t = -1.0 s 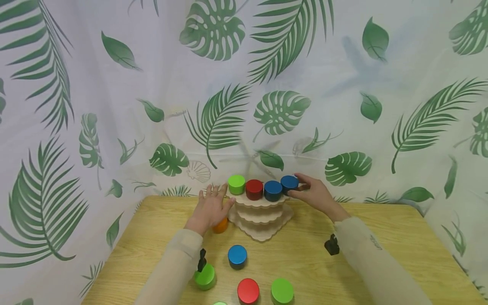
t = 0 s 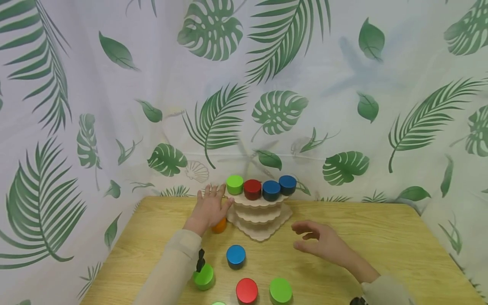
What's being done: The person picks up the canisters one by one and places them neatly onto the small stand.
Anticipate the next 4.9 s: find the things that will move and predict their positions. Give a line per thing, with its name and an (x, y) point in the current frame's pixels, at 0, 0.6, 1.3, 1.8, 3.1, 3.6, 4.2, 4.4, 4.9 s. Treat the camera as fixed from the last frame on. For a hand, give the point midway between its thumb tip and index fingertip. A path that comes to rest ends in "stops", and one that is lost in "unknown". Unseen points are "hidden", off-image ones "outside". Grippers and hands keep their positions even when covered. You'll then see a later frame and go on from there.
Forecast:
green canister: (281, 291) (281, 291) (281, 292) (280, 291) (269, 254) (259, 238) (253, 226) (252, 224) (250, 219)
right hand: (296, 227) (292, 261) (287, 274) (285, 276) (275, 243) (265, 229) (260, 219) (259, 217) (258, 213)

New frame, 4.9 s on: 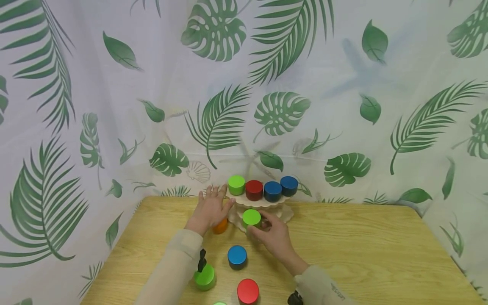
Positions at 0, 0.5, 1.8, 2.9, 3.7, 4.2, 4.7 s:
right hand: (259, 213) (259, 210) (257, 208) (261, 219) (260, 252) (259, 267) (258, 273)

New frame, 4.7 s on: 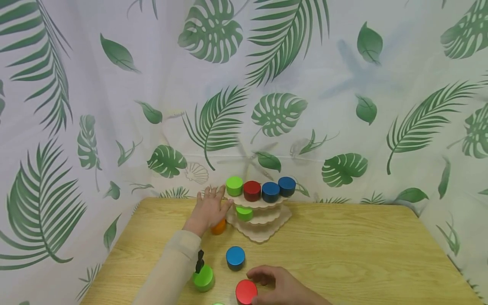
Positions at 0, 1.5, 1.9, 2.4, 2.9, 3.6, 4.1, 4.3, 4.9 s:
red canister: (246, 293) (246, 291) (247, 289) (251, 279) (254, 263) (259, 236) (264, 224) stops
right hand: (256, 273) (254, 276) (255, 273) (258, 266) (261, 250) (266, 228) (270, 216) stops

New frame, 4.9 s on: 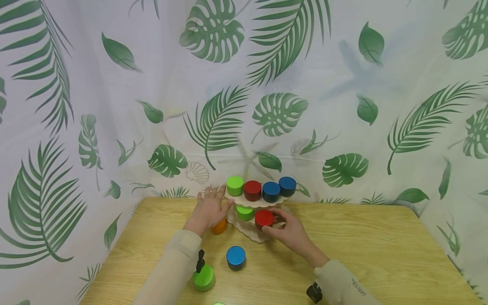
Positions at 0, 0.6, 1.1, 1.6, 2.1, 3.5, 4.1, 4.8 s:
right hand: (270, 213) (270, 212) (269, 213) (270, 210) (268, 209) (270, 213) (259, 232) (246, 246)

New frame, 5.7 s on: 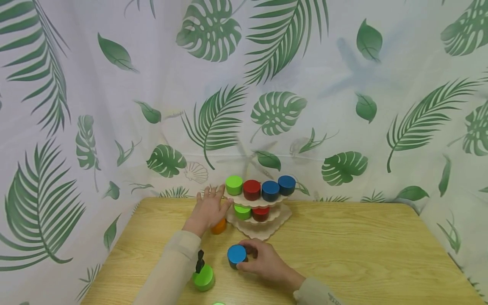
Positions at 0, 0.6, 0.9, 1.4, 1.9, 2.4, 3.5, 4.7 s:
blue canister: (237, 256) (249, 250) (254, 246) (263, 238) (271, 230) (276, 224) (279, 215) (279, 214)
right hand: (245, 245) (256, 239) (260, 236) (269, 229) (276, 222) (281, 216) (284, 209) (284, 207)

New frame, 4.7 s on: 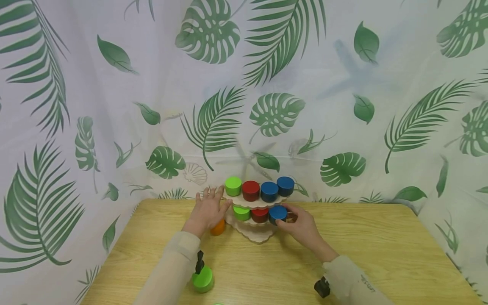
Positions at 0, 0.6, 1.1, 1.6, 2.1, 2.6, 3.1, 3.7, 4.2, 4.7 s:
right hand: (283, 208) (284, 205) (284, 204) (283, 201) (282, 201) (292, 198) (293, 193) (293, 190) stops

